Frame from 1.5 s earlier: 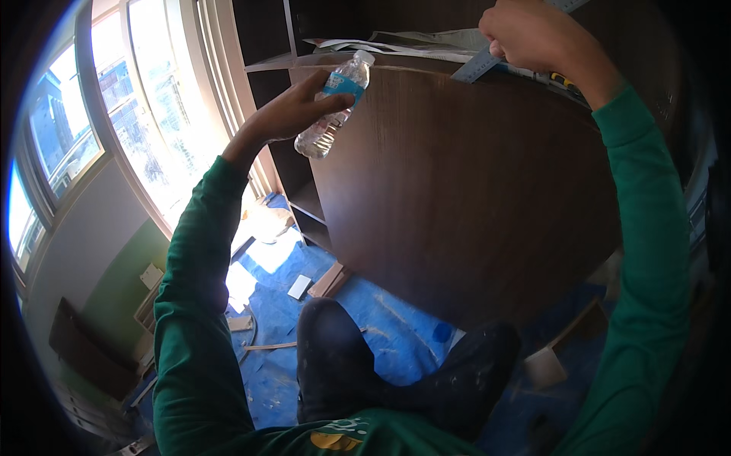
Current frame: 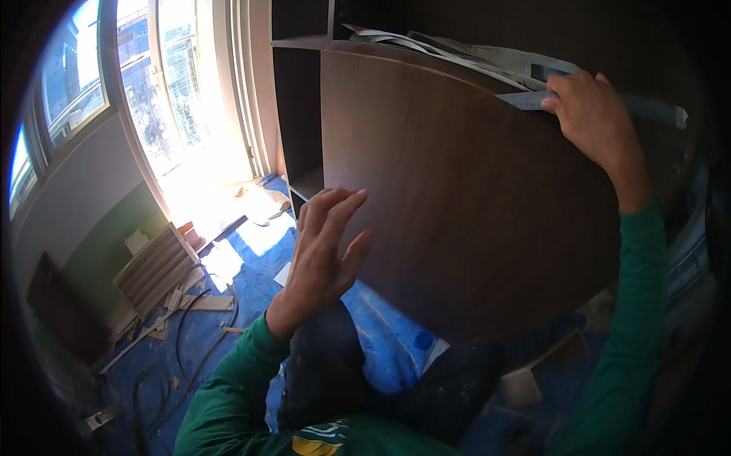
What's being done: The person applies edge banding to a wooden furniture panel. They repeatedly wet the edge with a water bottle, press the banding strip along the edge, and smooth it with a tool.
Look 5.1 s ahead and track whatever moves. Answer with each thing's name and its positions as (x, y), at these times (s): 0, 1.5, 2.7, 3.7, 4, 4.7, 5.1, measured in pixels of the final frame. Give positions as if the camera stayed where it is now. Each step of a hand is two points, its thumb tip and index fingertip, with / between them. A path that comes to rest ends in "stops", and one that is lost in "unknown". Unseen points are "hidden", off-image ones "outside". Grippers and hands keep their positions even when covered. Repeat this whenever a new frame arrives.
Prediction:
steel ruler: (596, 106) (587, 97) (572, 85) (568, 90) (572, 75) (569, 62) (582, 90)
left hand: (362, 240)/(362, 194) (514, 138)/(523, 105) (502, 144)/(522, 106) (506, 136)/(522, 108) (513, 132)/(521, 113) (513, 139)/(522, 111) (519, 136)/(527, 112)
right hand: (544, 97)/(562, 100) (559, 90)/(568, 89) (546, 82)/(561, 87) (542, 88)/(549, 91) (522, 78)/(517, 72) (516, 80)/(523, 83) (524, 89)/(530, 93)

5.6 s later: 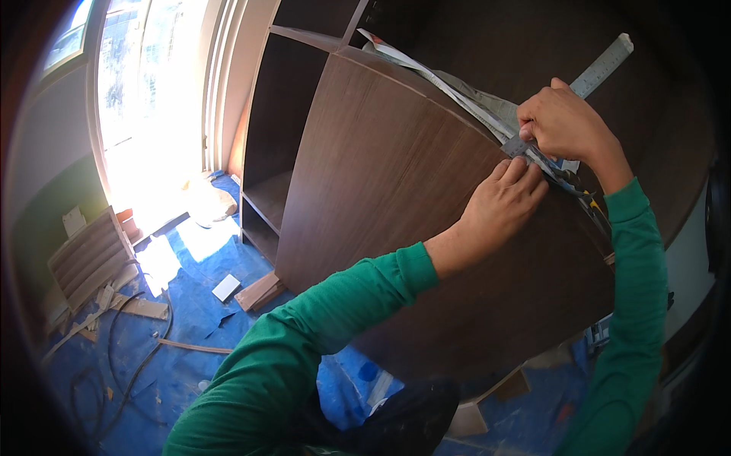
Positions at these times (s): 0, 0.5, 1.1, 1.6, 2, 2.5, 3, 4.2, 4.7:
clear plastic water bottle with blue label: hidden hidden hidden hidden hidden hidden hidden (210, 390) (210, 374)
steel ruler: (569, 95) (533, 68) (592, 146) (587, 147) (580, 112) (591, 162) (581, 116) hidden (555, 124)
left hand: (523, 200)/(537, 183) (525, 200)/(539, 180) (530, 197)/(537, 186) (533, 197)/(538, 186) (533, 198)/(540, 186) (528, 198)/(538, 185) (533, 200)/(540, 188) (180, 378)/(155, 344) (223, 376)/(211, 367)
right hand: (532, 127)/(537, 138) (512, 119)/(519, 121) (549, 134)/(556, 146) (542, 139)/(547, 149) (541, 122)/(543, 134) (545, 153)/(549, 161) (532, 133)/(539, 146) unknown

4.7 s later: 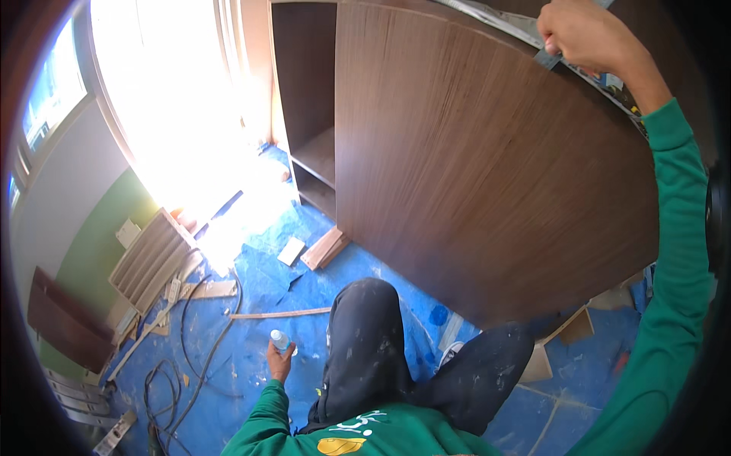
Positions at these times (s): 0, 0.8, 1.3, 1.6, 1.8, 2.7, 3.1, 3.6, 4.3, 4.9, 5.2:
clear plastic water bottle with blue label: (281, 342) (434, 60) (436, 49) (438, 42) (441, 41) (449, 52) (444, 49) (368, 113) (269, 366) hidden hidden
steel ruler: (577, 28) (552, 13) (543, 19) (540, 19) (540, 21) (546, 25) (548, 24) (552, 25) (572, 12) (542, 12) (535, 5)
left hand: (294, 342)/(282, 336) (461, 74)/(437, 29) (466, 63)/(448, 23) (468, 59)/(454, 19) (474, 61)/(460, 21) (476, 68)/(467, 23) (476, 68)/(463, 23) (382, 138)/(363, 90) (282, 365)/(266, 356) (299, 342)/(286, 332) (314, 336)/(305, 327)
right hand: (552, 46)/(559, 50) (524, 30)/(527, 32) (516, 21)/(520, 23) (512, 20)/(515, 22) (516, 18)/(517, 18) (529, 32)/(531, 32) (536, 35)/(538, 36) (545, 44)/(547, 43) (548, 46)/(550, 47) (521, 42)/(511, 31) (519, 41)/(503, 31)

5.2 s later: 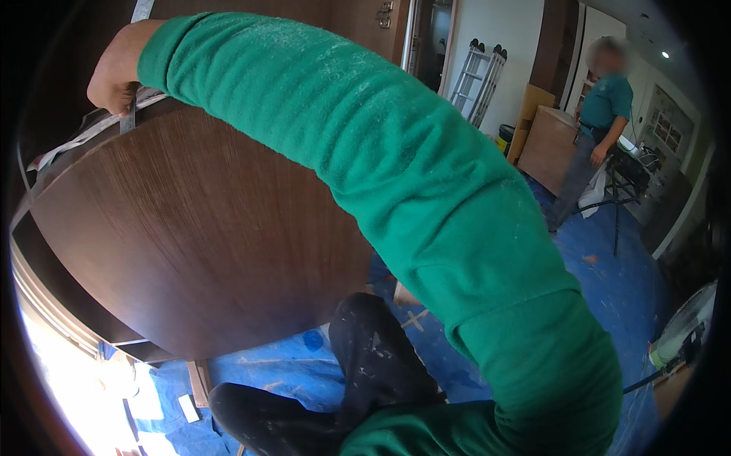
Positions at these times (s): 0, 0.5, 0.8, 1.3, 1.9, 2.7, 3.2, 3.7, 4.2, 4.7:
steel ruler: (134, 57) (137, 58) (120, 82) (188, 13) (252, 9) outside (277, 1) (309, 4) (329, 5) (355, 12)
dark wood-grain laminate sheet: (206, 234) (206, 234) (206, 234) (206, 234) (199, 231) (212, 224) (215, 226) (216, 225) (225, 227) (225, 225)
left hand: (272, 443)/(260, 444) (271, 441)/(267, 442) outside (116, 237)/(88, 189) (138, 156)/(148, 118) (154, 136)/(166, 115) (168, 135)/(186, 109) (176, 130)/(193, 101) (220, 115)/(234, 91) (261, 115)/(254, 91)
right hand: (131, 107)/(124, 107) (136, 104)/(130, 102) (113, 123)/(100, 124) (153, 88)/(165, 81) (197, 80)/(206, 80) (212, 62)/(214, 56) (240, 60)/(247, 61) (276, 58)/(286, 57) (305, 56)/(313, 57) (342, 62)/(351, 64)

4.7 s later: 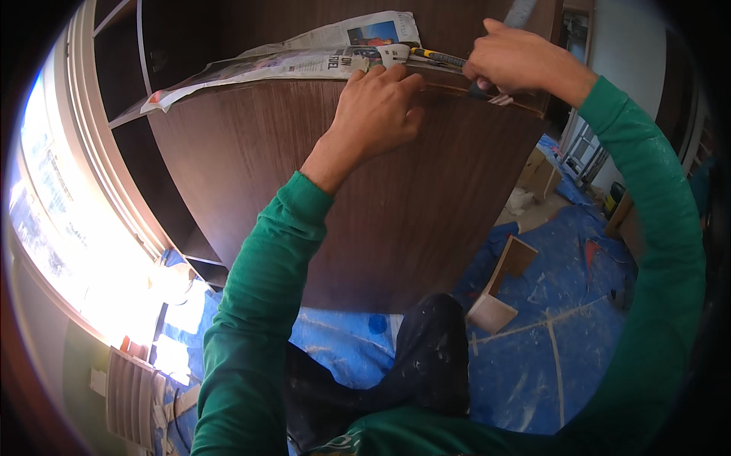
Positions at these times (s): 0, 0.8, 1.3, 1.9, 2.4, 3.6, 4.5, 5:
steel ruler: (505, 39) (550, 64) (525, 60) (520, 64) (495, 63) (596, 105) (590, 116) (578, 148)
dark wood-grain laminate sheet: (348, 192) (357, 197) (358, 196) (350, 187) (344, 188) (372, 193) (355, 195) (368, 191)
left hand: (413, 108)/(411, 85) (427, 104)/(425, 93) (425, 105)/(425, 94) (427, 106)/(423, 91) (427, 105)/(425, 91) (438, 103)/(427, 93) (496, 140)/(487, 123) (499, 138)/(494, 126)
right hand: (489, 81)/(497, 85) (518, 94)/(526, 98) (502, 90)/(506, 87) (498, 102)/(500, 96) (465, 82)/(469, 80) (573, 112)/(578, 115) (564, 127)/(567, 129) (565, 143)/(565, 147)

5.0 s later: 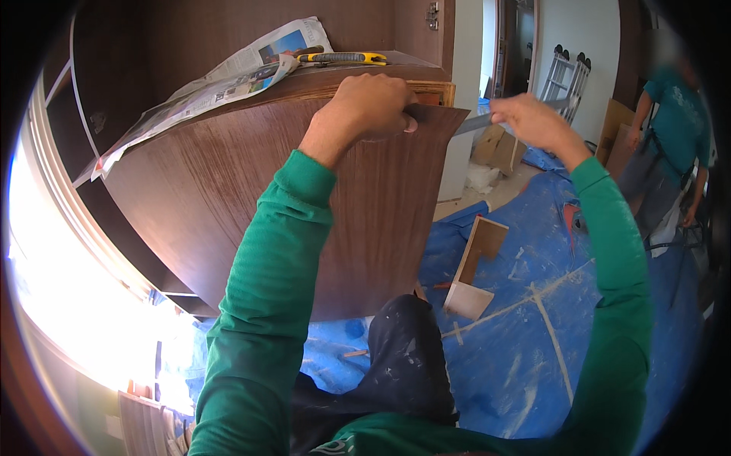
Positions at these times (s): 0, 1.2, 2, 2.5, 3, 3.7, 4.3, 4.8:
steel ruler: (514, 114) (504, 139) (497, 155) (500, 109) (457, 102) (453, 102) hidden hidden
dark wood-grain laminate sheet: (291, 207) (287, 208) (283, 210) (286, 211) (286, 213) (280, 216) (260, 219) (248, 216)
left hand: (409, 125)/(406, 112) (416, 124)/(413, 108) (413, 131)/(411, 116) (358, 121)/(361, 103) (343, 120)/(349, 109) (354, 121)/(359, 109) (350, 124)/(359, 116) (294, 116)/(294, 105)
right hand: (497, 112)/(500, 116) (487, 139)/(500, 144) (484, 152)/(495, 161) (486, 106)/(478, 106) (450, 88)/(450, 91) (451, 91)/(403, 102) (394, 87)/(352, 91) (415, 82)/(377, 86)

